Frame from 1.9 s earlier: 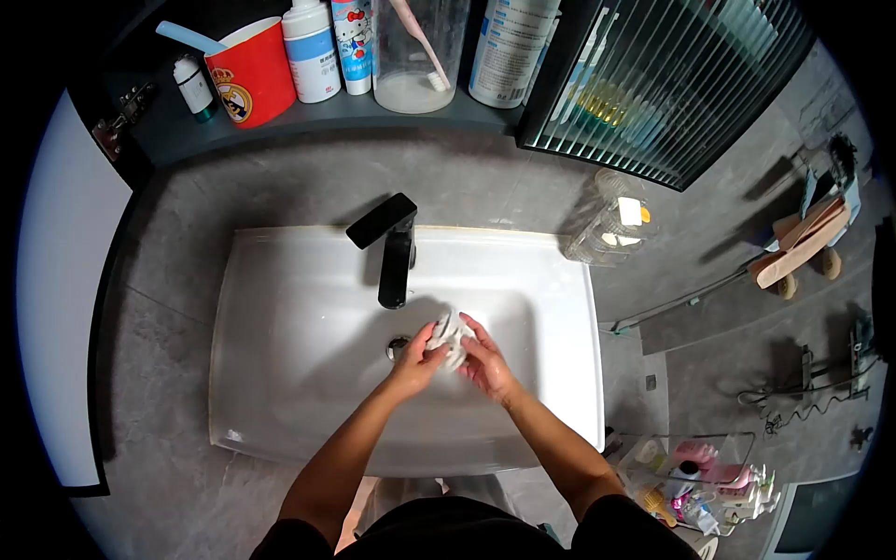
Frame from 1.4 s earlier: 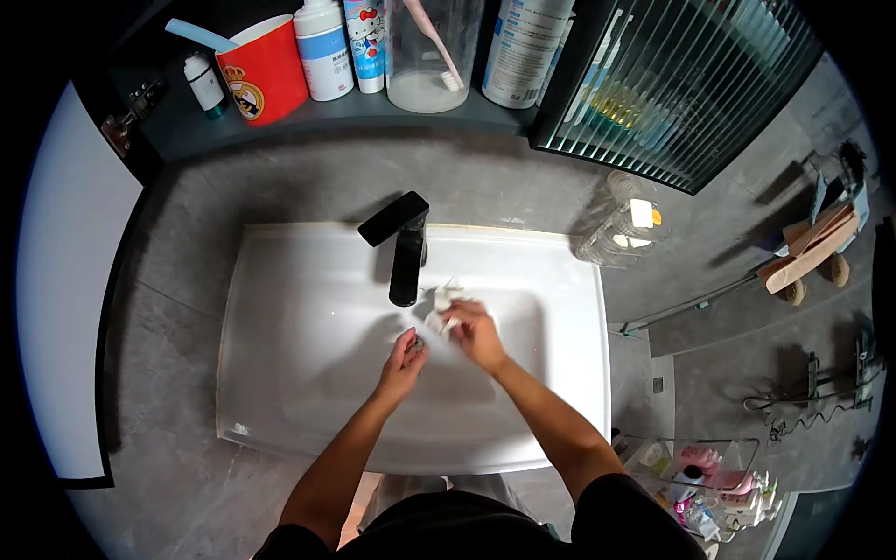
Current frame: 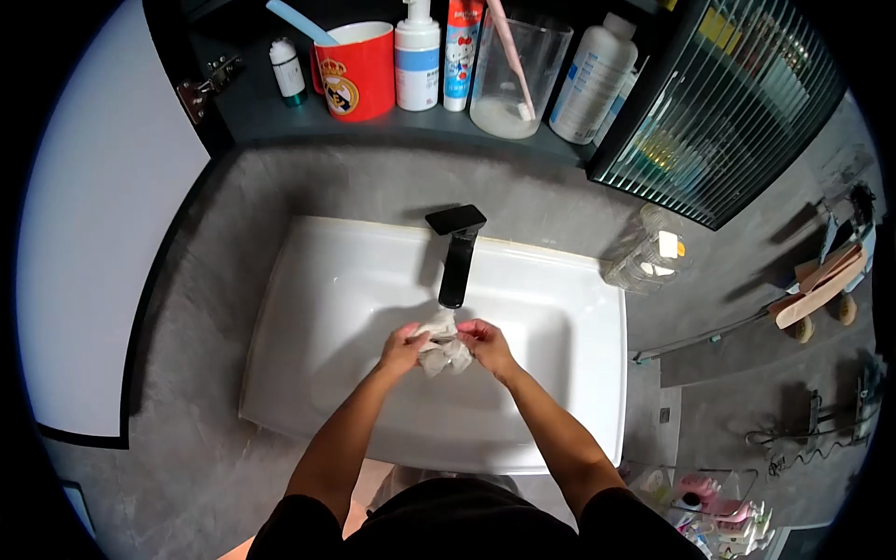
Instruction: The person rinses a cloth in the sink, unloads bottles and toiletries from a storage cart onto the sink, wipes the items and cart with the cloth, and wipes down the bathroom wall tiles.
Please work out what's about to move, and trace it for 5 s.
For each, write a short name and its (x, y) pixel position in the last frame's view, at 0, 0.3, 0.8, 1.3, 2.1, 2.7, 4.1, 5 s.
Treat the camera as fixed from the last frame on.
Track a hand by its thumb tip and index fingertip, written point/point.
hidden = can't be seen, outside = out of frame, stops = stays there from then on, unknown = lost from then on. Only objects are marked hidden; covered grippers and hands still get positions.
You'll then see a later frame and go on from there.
white cloth: (444, 346) (433, 353) (410, 377) (439, 388) (414, 382) (433, 352) (424, 375) (427, 364)
left hand: (429, 335)/(424, 327) (416, 365)/(400, 339) (387, 377)/(392, 373) (431, 393)/(447, 387) (408, 391)/(403, 377) (422, 371)/(406, 341) (422, 345)/(432, 355) (418, 343)/(435, 353)
right hand: (457, 332)/(455, 330) (458, 363)/(459, 340) (454, 392)/(445, 354) (456, 374)/(444, 352) (443, 390)/(432, 364) (455, 372)/(460, 338) (398, 389)/(406, 380) (400, 387)/(408, 375)

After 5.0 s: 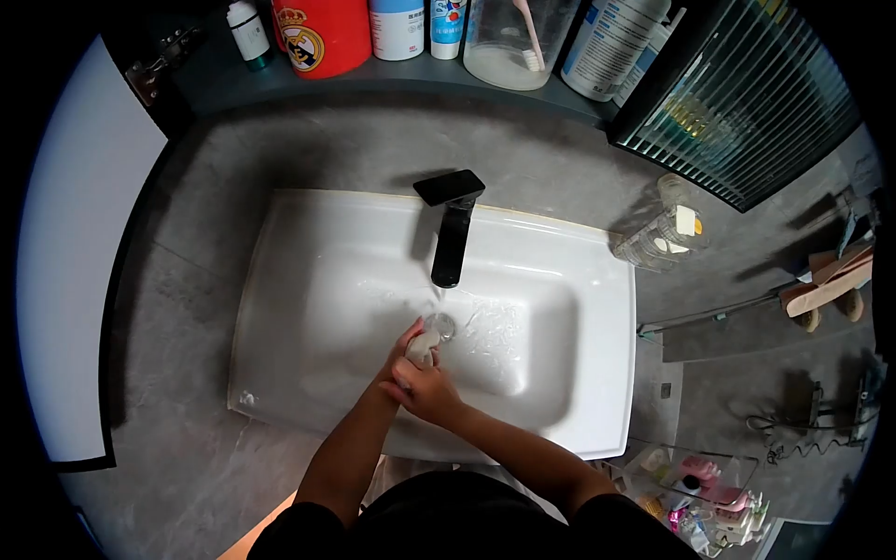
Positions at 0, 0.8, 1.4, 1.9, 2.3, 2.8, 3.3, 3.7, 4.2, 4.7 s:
white cloth: (423, 347) (456, 316) (448, 341) (451, 349) (454, 342) (457, 334) (433, 359) (457, 335) (463, 358) (479, 339)
left hand: (413, 323)/(432, 332) (466, 326)/(447, 314) (438, 329)/(456, 336) (442, 331)/(443, 344) (422, 329)/(436, 336) (432, 339)/(425, 335) (438, 329)/(445, 339) (428, 338)/(415, 334) (455, 341)/(465, 335) (495, 355)/(483, 330)
right hand: (394, 376)/(401, 363) (466, 323)/(452, 310) (444, 359)/(443, 351) (465, 330)/(475, 329) (421, 370)/(422, 362) (483, 316)/(491, 312) (418, 377)/(430, 369) (474, 342)/(481, 324) (463, 338)/(460, 334) (482, 317)/(486, 322)

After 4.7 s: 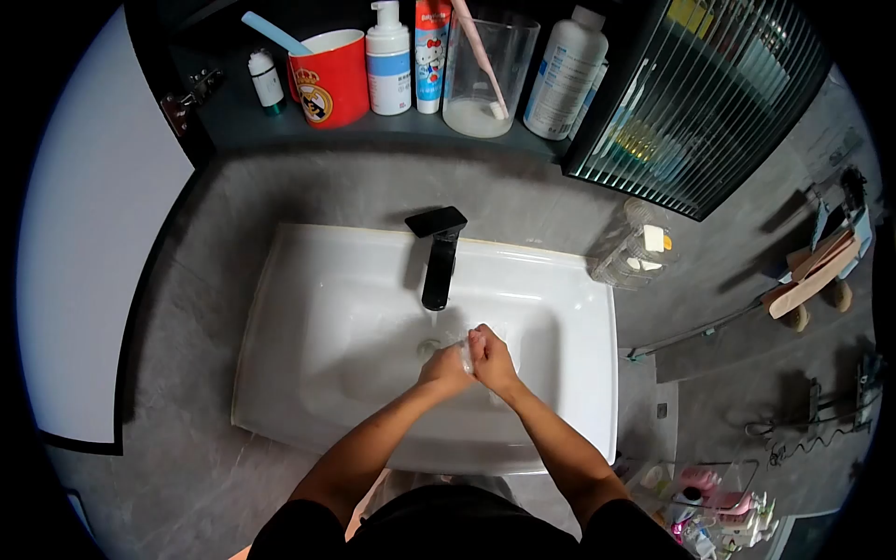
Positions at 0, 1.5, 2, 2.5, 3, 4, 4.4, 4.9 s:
white cloth: (466, 357) (467, 386) (441, 343) (462, 363) (516, 330) (516, 302) stops
black faucet handle: (435, 221) (435, 221) (437, 222) (435, 243) stops
left hand: (482, 371)/(470, 350) (466, 396)/(460, 389) (441, 358)/(432, 337) (472, 379)/(463, 378) (516, 349)/(508, 310) (423, 382)/(426, 354) (552, 404)/(566, 388) (678, 511)/(688, 499)
right hand: (468, 337)/(472, 342) (476, 393)/(473, 379) (432, 289)/(437, 232) (481, 380)/(469, 346) (519, 342)/(531, 318) (444, 374)/(433, 355) (557, 421)/(559, 397) (681, 534)/(690, 528)

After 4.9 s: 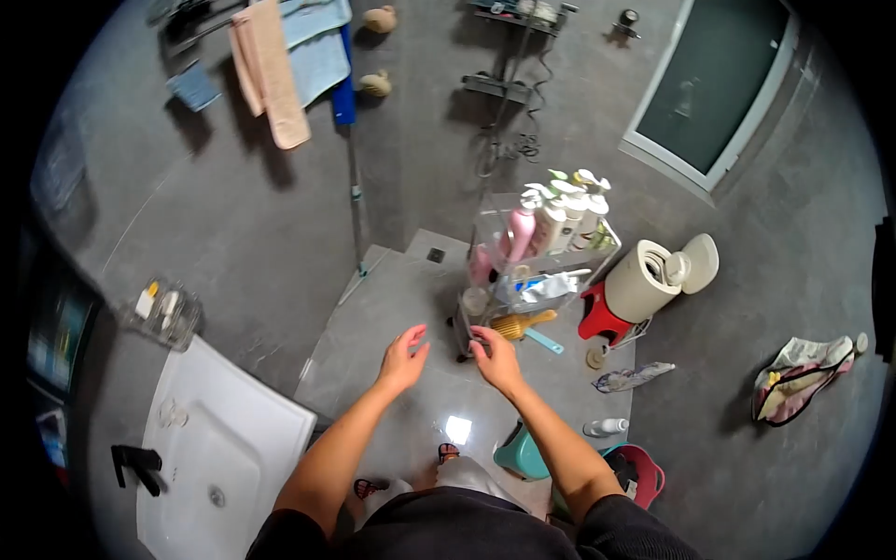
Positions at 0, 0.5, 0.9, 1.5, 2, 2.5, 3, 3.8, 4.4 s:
clear storage cart: (532, 273) (532, 273) (537, 260) (527, 259) (508, 259) (501, 257) (501, 253) stops
slim white pump bottle with teal mark: (547, 228) (547, 228) (547, 228) (547, 228) (547, 228) (547, 228) (547, 228) (540, 222) (580, 242)
large white pump bottle: (568, 221) (568, 221) (568, 221) (568, 221) (568, 221) (568, 221) (568, 221) (572, 196) (621, 192)
left hand: (428, 346)/(423, 325) (484, 271)/(475, 266) (496, 247)/(474, 243) (486, 264)/(470, 248) (478, 285)/(456, 265) (495, 273)/(477, 248) (509, 269)/(484, 254) (572, 228)/(547, 203) (615, 236)/(591, 220)
right hand: (472, 344)/(474, 328) (592, 286)/(590, 285) (594, 255)/(601, 253) (580, 250)/(591, 242) (573, 241)/(579, 233) (568, 241)/(571, 230) (571, 240)/(573, 226) (589, 208)/(590, 172) (641, 200)/(630, 167)

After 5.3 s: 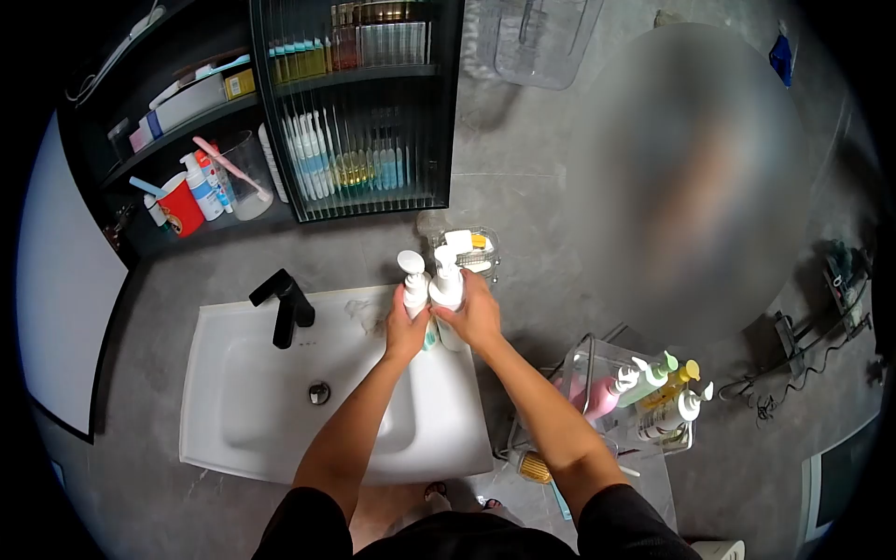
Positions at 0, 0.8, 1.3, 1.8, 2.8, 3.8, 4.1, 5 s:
pink pump bottle: (603, 396) (603, 396) (603, 394) (597, 396) (428, 354) (427, 342) stops
small pale pump bottle: (640, 383) (640, 383) (640, 383) (631, 389) (455, 345) stops
green pump bottle: (644, 381) (644, 381) (644, 381) (644, 381) (644, 381) (649, 378) (635, 385) (412, 393)
white pump bottle with brown pattern: (672, 413) (672, 413) (672, 413) (672, 413) (672, 413) (682, 404) (673, 414) (458, 379)
left hand: (428, 309)/(406, 283) (416, 319)/(388, 284) (611, 412)/(610, 365) (618, 401)/(611, 384) (436, 347)/(422, 323) (650, 395)/(641, 360) (637, 401)/(629, 368) (427, 405)/(401, 376)
right hand: (438, 312)/(463, 272) (445, 320)/(474, 274) (639, 401)/(644, 391) (634, 378)/(636, 372) (453, 340)/(456, 326) (674, 411)/(711, 394) (665, 422)/(698, 399) (448, 405)/(468, 352)

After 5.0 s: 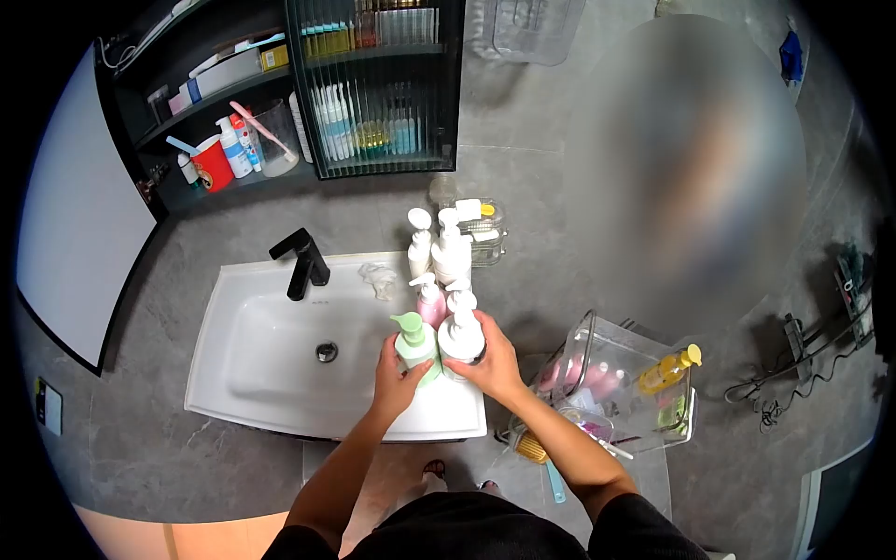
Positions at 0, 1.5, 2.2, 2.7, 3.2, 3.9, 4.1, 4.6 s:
yellow pump bottle: (666, 372) (666, 372) (664, 371) (657, 388) (650, 397) (600, 428) (488, 447) (343, 366)
clear caddy with toothpaste and toiletries: (581, 424) (581, 424) (591, 441) (584, 442) (594, 443) (494, 474) (377, 474) (284, 378)
left hand: (429, 363)/(407, 333) (630, 407)/(647, 376) (599, 421)/(605, 412) (589, 420)/(585, 413) (595, 420)/(590, 413) (470, 448)/(462, 447) (348, 453)/(346, 454) (255, 380)/(254, 392)
right hand: (449, 361)/(472, 312) (661, 402)/(687, 387) (656, 379)/(680, 363) (653, 397)/(670, 376) (648, 407)/(662, 390) (585, 456)/(608, 420) (465, 480)/(486, 440) (322, 392)/(337, 359)

